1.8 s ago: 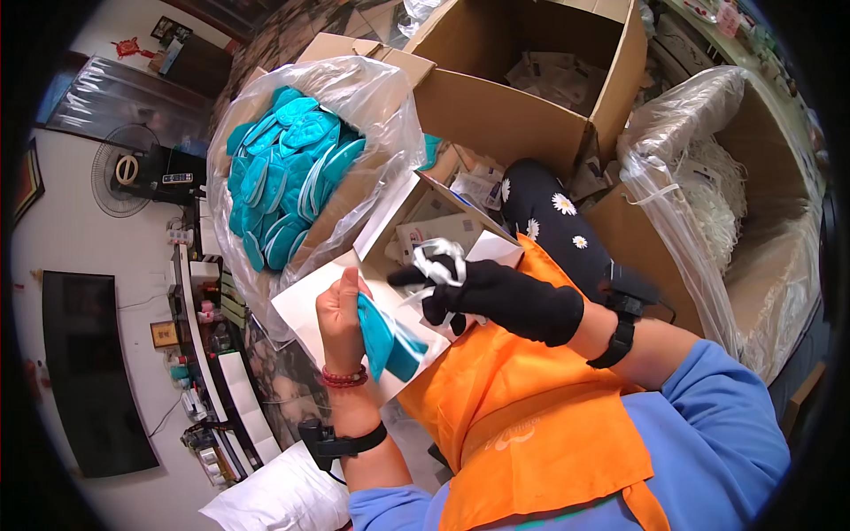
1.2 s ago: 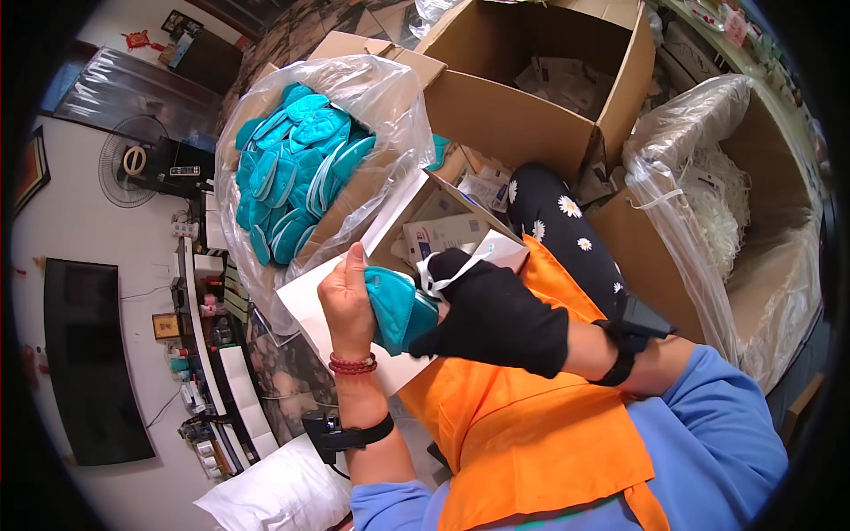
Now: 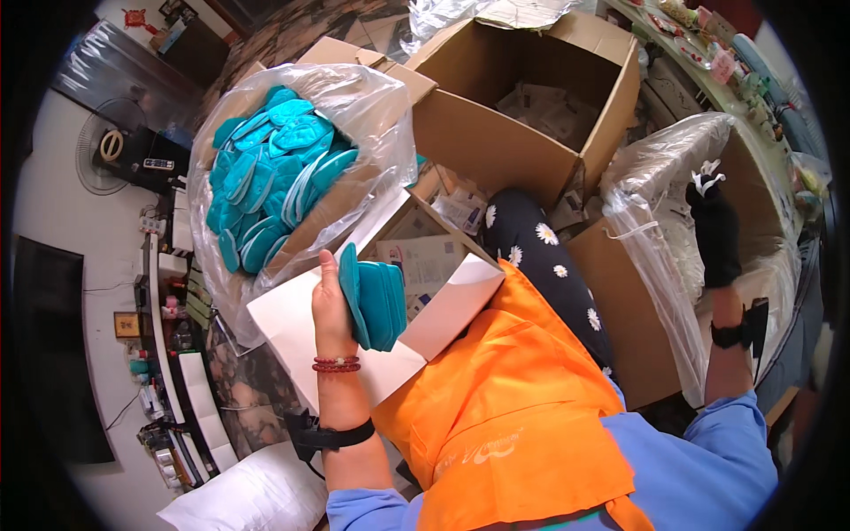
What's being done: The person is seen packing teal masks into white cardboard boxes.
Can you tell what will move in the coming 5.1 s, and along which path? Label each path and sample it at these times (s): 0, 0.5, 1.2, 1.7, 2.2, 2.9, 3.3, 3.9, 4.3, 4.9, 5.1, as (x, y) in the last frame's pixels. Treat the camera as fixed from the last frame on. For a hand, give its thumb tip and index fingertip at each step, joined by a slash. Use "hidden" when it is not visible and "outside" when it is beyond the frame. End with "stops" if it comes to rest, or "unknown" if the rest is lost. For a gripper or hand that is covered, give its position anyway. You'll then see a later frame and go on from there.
stack of teal masks: (375, 300) (386, 310) (431, 342) (422, 342) (253, 169) (284, 148) stops
white printed mask pouch: hidden hidden hidden hidden hidden hidden hidden (414, 274) (384, 275) (396, 322) (403, 328)
left hand: (318, 251)/(355, 273) (355, 261)/(386, 275) (416, 294)/(404, 310) (421, 312)/(419, 314) (243, 186)/(272, 182) (436, 298)/(410, 257) (430, 278)/(395, 230) (421, 295)/(416, 290) (400, 281)/(388, 260) (373, 267)/(373, 279) (386, 268)/(388, 285)
right hand: (691, 188)/(694, 184) (698, 210)/(704, 229) (649, 237)/(653, 222) (684, 229)/(681, 219) (647, 193)/(644, 177) (551, 224)/(549, 215) (534, 250)/(527, 239) (504, 263)/(498, 253) (404, 282)/(384, 249) (392, 294)/(403, 287) (408, 303)/(423, 299)

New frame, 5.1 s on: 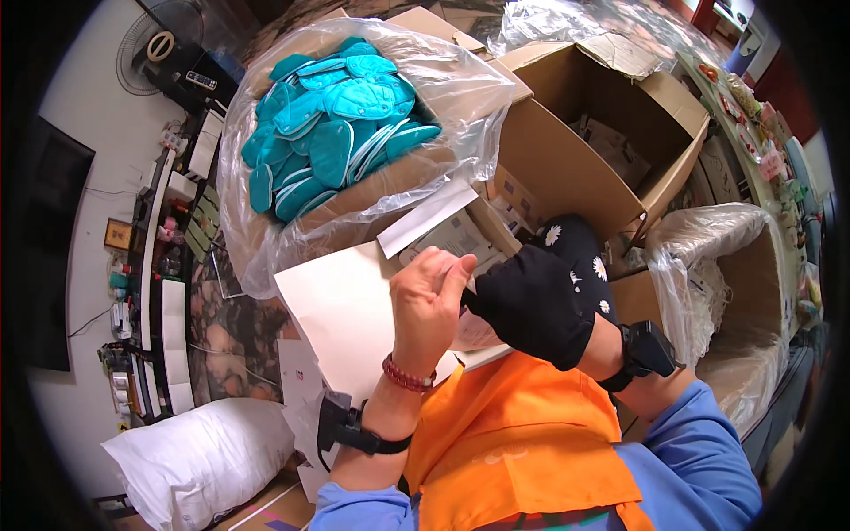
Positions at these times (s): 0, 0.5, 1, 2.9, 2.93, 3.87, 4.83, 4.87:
white printed mask pouch: (474, 327) (464, 351) (498, 309) (563, 129) (563, 129) hidden hidden hidden
white printed mask pouch: hidden (440, 251) (440, 251) (440, 251) (440, 251) (455, 250) (476, 341) (476, 340)
bunch of teal masks with white straps: hidden hidden hidden (521, 355) (523, 356) (474, 319) stops
left hand: (466, 259)/(461, 277) (450, 258)/(442, 276) (478, 295)/(483, 285) (509, 369)/(508, 354) (509, 371)/(509, 356) (486, 331)/(457, 302) (471, 274)/(463, 306) (473, 274)/(466, 307)
right hand: (477, 301)/(496, 302) (495, 361)/(514, 358) (514, 287)/(534, 275) (528, 233)/(513, 221) (506, 253)/(489, 243) (493, 260)/(486, 238) (490, 318)/(490, 312) (492, 324)/(497, 322)

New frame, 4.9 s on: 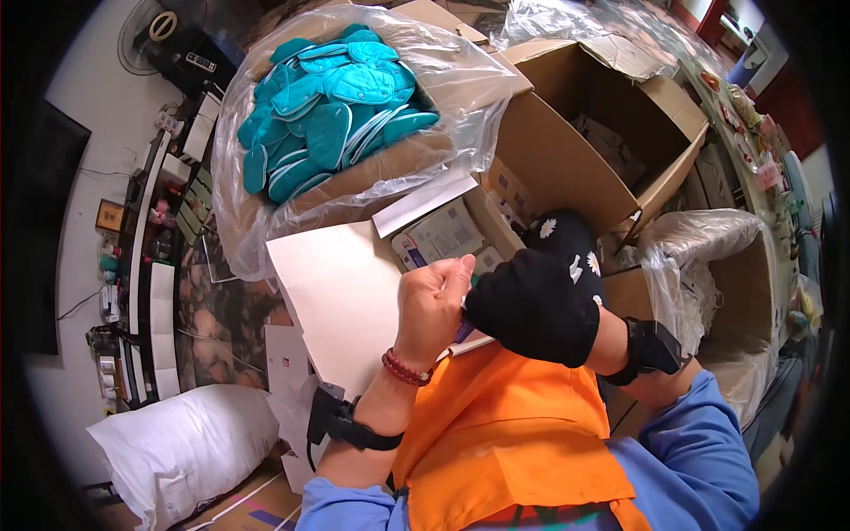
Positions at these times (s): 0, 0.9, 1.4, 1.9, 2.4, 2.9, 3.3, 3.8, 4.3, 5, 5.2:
white printed mask pouch: (467, 325) (486, 297) (478, 312) (466, 264) (604, 180) (556, 227) (515, 247) (508, 245) (604, 145) hidden hidden
bunch of teal masks with white straps: (465, 308) (465, 308) (465, 308) (448, 272) (431, 239) (450, 262) (450, 262) (434, 267) (457, 253) (464, 227) (501, 149)
left hand: (466, 260)/(457, 294) (472, 288)/(475, 273) (485, 305)/(498, 292) (406, 263)/(442, 245) (409, 263)/(410, 241) (410, 262)/(438, 251) (465, 268)/(450, 261) (451, 261)/(444, 251) (437, 270)/(427, 256) (428, 241)/(435, 229) (446, 259)/(438, 249)
right hand: (484, 311)/(489, 308) (497, 265)/(516, 259) (470, 278)/(498, 269) (511, 240)/(521, 207) (655, 165)/(650, 159) (607, 176)/(595, 182) (573, 199)/(566, 199) (578, 207)/(571, 203) (628, 162)/(637, 128) (498, 226)/(498, 207) (525, 169)/(530, 156)

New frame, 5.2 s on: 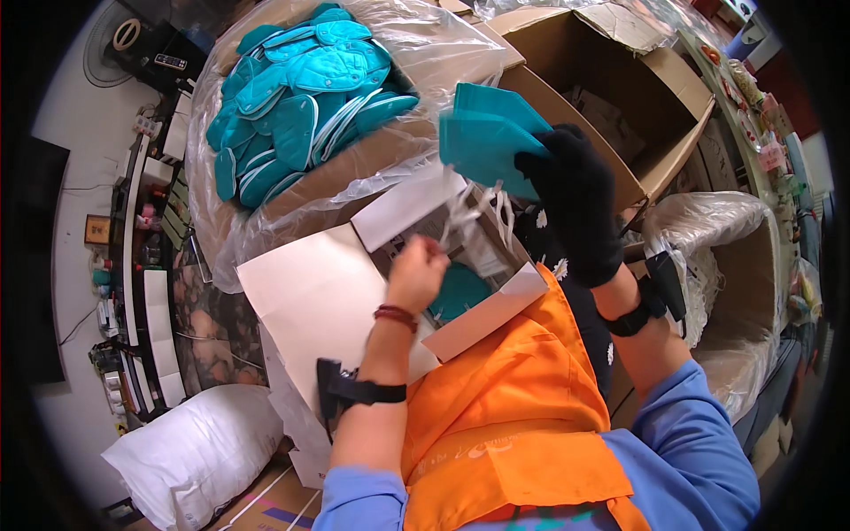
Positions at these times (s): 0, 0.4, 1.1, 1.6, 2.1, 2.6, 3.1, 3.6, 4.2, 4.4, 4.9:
bunch of teal masks with white straps: (494, 139) (538, 160) (482, 143) (447, 250) (439, 266) (459, 256) (462, 262) (505, 199) (482, 265) (478, 270) (499, 248)
left hand: (437, 255)/(428, 243) (446, 295)/(441, 260) (443, 288)/(441, 268) (430, 297)/(417, 285) (432, 286)/(420, 268) (429, 265)/(407, 238) (455, 291)/(436, 261) (471, 348)/(467, 326) (464, 253)/(427, 192) (464, 252)/(435, 196) (465, 280)/(469, 252)
right hand: (524, 163)/(530, 149) (574, 174)/(592, 117) (519, 159)/(524, 131) (490, 247)/(479, 221) (469, 282)/(465, 246) (483, 265)/(484, 228) (485, 261)/(483, 229) (530, 195)/(524, 185) (499, 247)/(494, 218) (486, 269)/(483, 237) (508, 237)/(502, 220)

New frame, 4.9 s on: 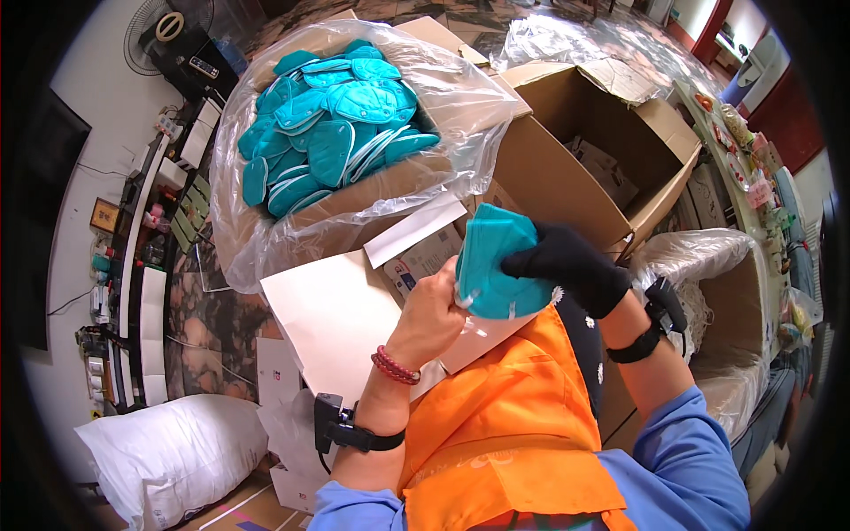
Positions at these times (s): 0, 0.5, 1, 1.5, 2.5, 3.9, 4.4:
bunch of teal masks with white straps: (502, 264) (561, 215) (563, 200) (608, 306) (622, 466) (654, 459) (601, 349)
left hand: (472, 291)/(476, 268) (445, 293)/(452, 292) (483, 293)/(480, 294) (465, 304)/(471, 306) (511, 472)/(501, 463) (437, 494)/(415, 488) (277, 371)/(297, 366)
right hand: (511, 254)/(505, 243) (569, 199)/(561, 196) (577, 184)/(567, 178) (593, 289)/(572, 250) (588, 474)/(577, 461) (637, 440)/(619, 437) (611, 311)/(600, 308)

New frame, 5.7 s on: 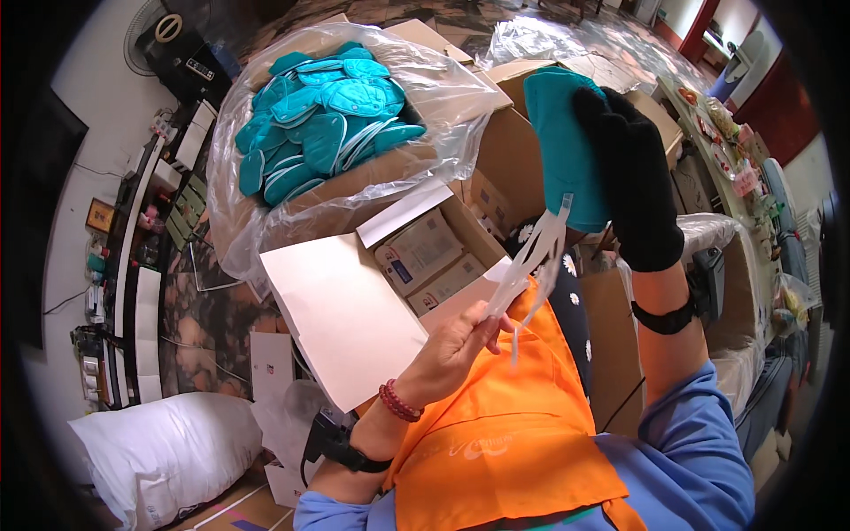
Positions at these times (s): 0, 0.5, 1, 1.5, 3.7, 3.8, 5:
bunch of teal masks with white straps: (568, 146) (537, 150) (577, 122) (573, 222) (527, 252) (527, 254) (532, 285)
left hand: (496, 318)/(503, 324) (531, 287)/(487, 223) (523, 314)/(529, 318) (487, 304)/(493, 321) (558, 335)/(544, 353) (559, 346)/(545, 364) (533, 294)/(526, 312)
right hand: (582, 95)/(564, 100) (548, 85)/(532, 85) (588, 85)/(580, 69) (554, 212)/(562, 202) (531, 242)/(527, 236) (531, 241)/(526, 238) (542, 283)/(552, 280)

